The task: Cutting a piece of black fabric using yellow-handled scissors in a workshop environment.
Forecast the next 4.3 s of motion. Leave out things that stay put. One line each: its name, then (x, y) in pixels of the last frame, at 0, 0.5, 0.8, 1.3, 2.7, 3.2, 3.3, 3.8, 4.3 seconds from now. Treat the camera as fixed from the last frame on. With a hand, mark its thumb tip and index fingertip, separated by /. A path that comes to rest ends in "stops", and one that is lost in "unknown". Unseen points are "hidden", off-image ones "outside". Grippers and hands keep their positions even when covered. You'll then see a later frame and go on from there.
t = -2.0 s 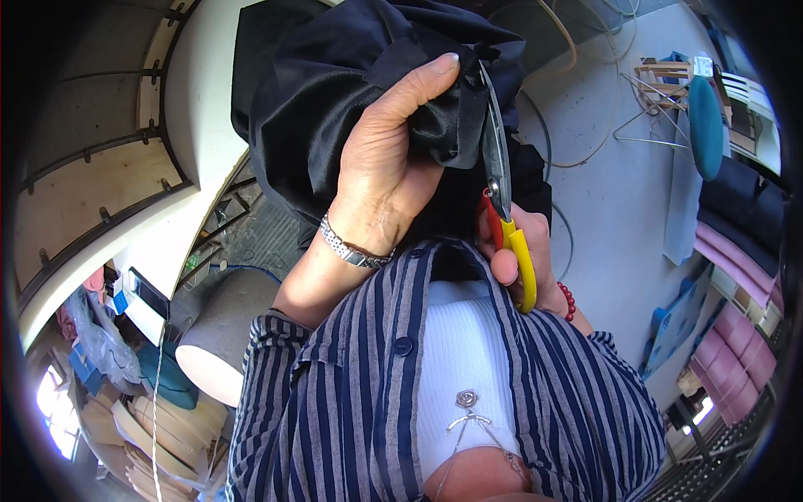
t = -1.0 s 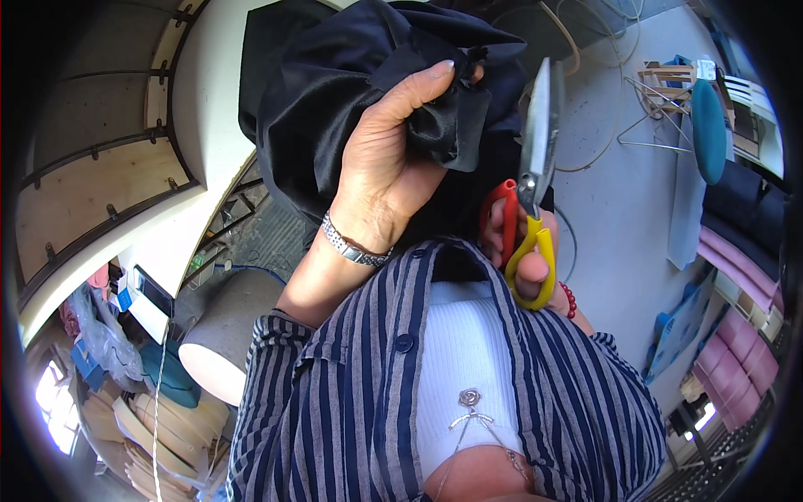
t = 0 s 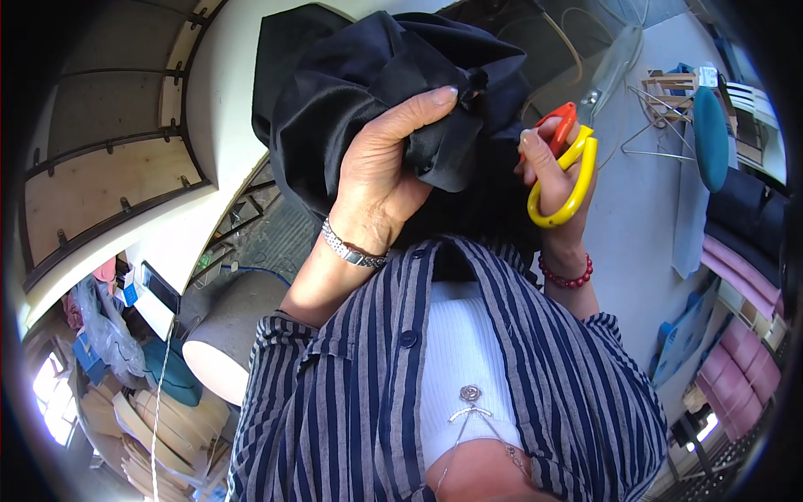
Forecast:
yellow and red handled scissors: (585, 115) (542, 67) (509, 66) (518, 76) hidden hidden hidden hidden hidden
black satin fabric piece: (383, 113) (343, 112) (277, 97) (200, 93) (244, 24) stops
left hand: (443, 94)/(455, 86) (216, 178)/(213, 71) unknown
right hand: (527, 138)/(539, 134) (500, 99)/(515, 88) (469, 106)/(488, 95) (477, 103)/(492, 103) unknown

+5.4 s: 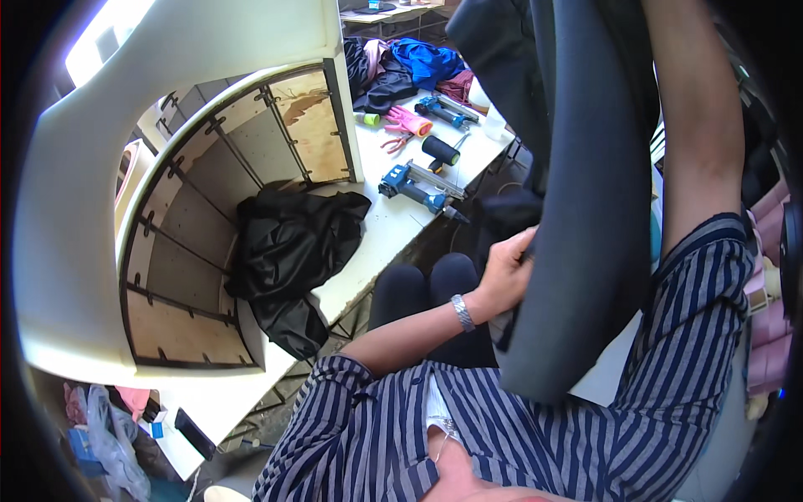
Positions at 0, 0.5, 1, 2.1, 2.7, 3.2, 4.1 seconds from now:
yellow and red handled scissors: hidden hidden (719, 122) (661, 245) (584, 271) (481, 258) (488, 258)
black satin fabric piece: (577, 188) (466, 196) (478, 266) (402, 319) (445, 283) (414, 294) (394, 295)
left hand: (539, 265)/(540, 230) (321, 221)/(328, 216) (92, 236)/(86, 221) (216, 270)/(212, 242) (357, 261)/(337, 248) (380, 296)/(371, 299) (438, 374)/(432, 374)

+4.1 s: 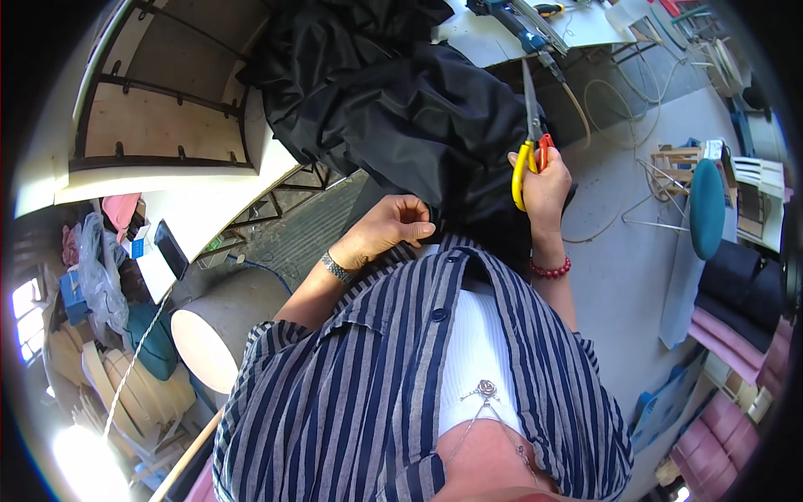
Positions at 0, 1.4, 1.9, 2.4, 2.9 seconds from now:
yellow and red handled scissors: (533, 136) (526, 141) (661, 257) (721, 234) (753, 271)
black satin fabric piece: (420, 132) (434, 161) (482, 192) (542, 158) (590, 121)
left hand: (436, 228)/(430, 226) (439, 270)/(440, 262) (425, 205)/(429, 168) (408, 81)/(424, 78) outside
right hand: (513, 157)/(535, 163) (518, 161)/(532, 156) (627, 288)/(632, 242) (694, 226)/(699, 223) (754, 257)/(759, 233)

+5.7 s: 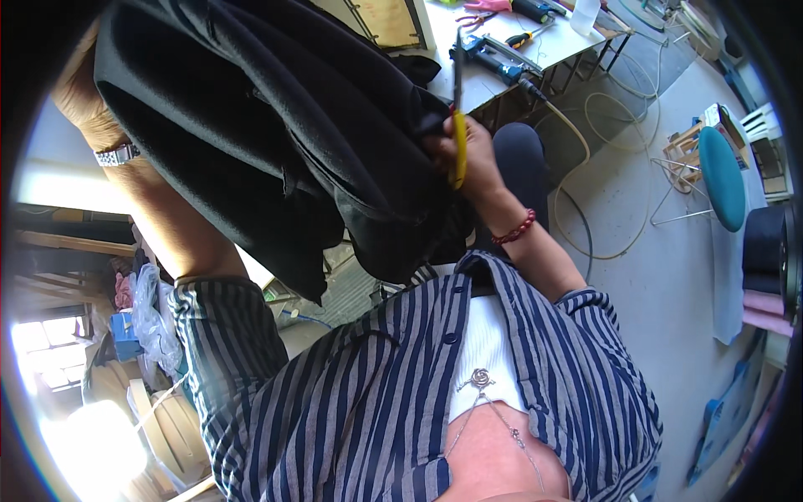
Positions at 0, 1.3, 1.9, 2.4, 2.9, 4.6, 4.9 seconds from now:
yellow and red handled scissors: (457, 115) hidden (734, 106) (726, 211) (672, 211) hidden hidden
black satin fabric piece: (289, 138) (439, 42) (414, 101) (435, 145) (432, 159) (441, 14) (442, 24)

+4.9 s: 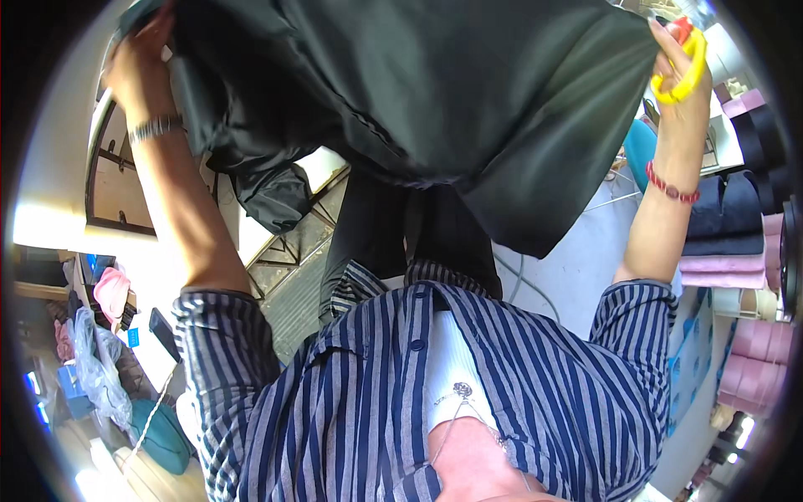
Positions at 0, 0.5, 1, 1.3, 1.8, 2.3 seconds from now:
yellow and red handled scissors: (685, 48) (584, 230) (532, 232) (534, 200) (514, 165) (429, 128)
black satin fabric piece: (427, 94) (416, 169) (416, 178) (416, 191) (410, 185) (380, 188)
left hand: (124, 46)/(137, 29) (311, 115)/(329, 109) (357, 130)/(366, 125) (391, 139)/(393, 129) (432, 172)/(432, 152) (407, 151)/(398, 130)
right hand: (663, 35)/(655, 21) (562, 273)/(564, 257) (507, 253)/(513, 252) (511, 207)/(517, 206) (486, 187)/(497, 179) (431, 170)/(423, 142)

